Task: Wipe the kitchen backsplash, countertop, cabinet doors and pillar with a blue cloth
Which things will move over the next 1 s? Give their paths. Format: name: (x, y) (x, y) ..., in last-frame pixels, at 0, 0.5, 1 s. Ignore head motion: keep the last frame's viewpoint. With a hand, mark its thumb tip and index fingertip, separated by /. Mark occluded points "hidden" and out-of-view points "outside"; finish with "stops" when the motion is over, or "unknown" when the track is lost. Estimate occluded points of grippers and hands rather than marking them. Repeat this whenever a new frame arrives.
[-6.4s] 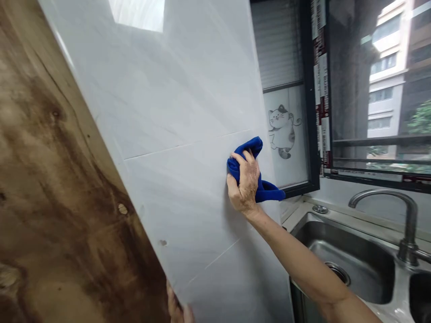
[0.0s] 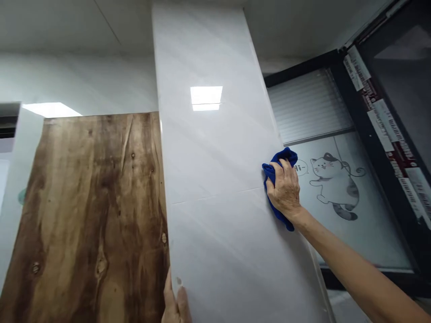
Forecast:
blue cloth: (280, 182) (249, 155) (198, 176)
left hand: (176, 285)/(167, 271) (176, 285)/(167, 273) (167, 297)/(167, 277)
right hand: (269, 178)/(269, 163) (235, 156)/(236, 140) (192, 192)/(183, 175)

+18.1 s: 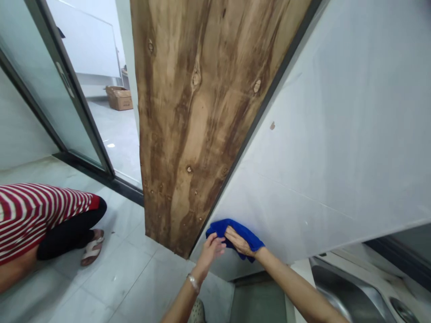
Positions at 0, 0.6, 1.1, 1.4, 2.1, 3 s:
blue cloth: (228, 235) (218, 231) (215, 226) (216, 226) (210, 226) (209, 228)
left hand: (218, 237)/(215, 234) (220, 221)/(214, 223) (215, 217)/(210, 217) (215, 219)/(210, 219) (215, 220)/(213, 221) (212, 223)/(212, 225)

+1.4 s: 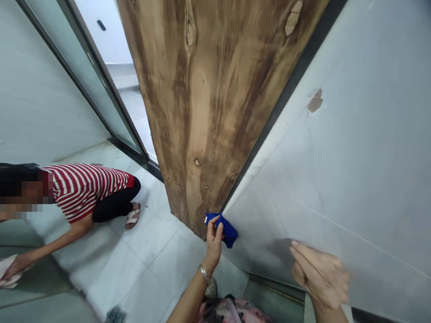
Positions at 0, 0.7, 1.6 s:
right hand: (302, 259)/(290, 252) (298, 251)/(290, 248) (285, 247)/(279, 247)

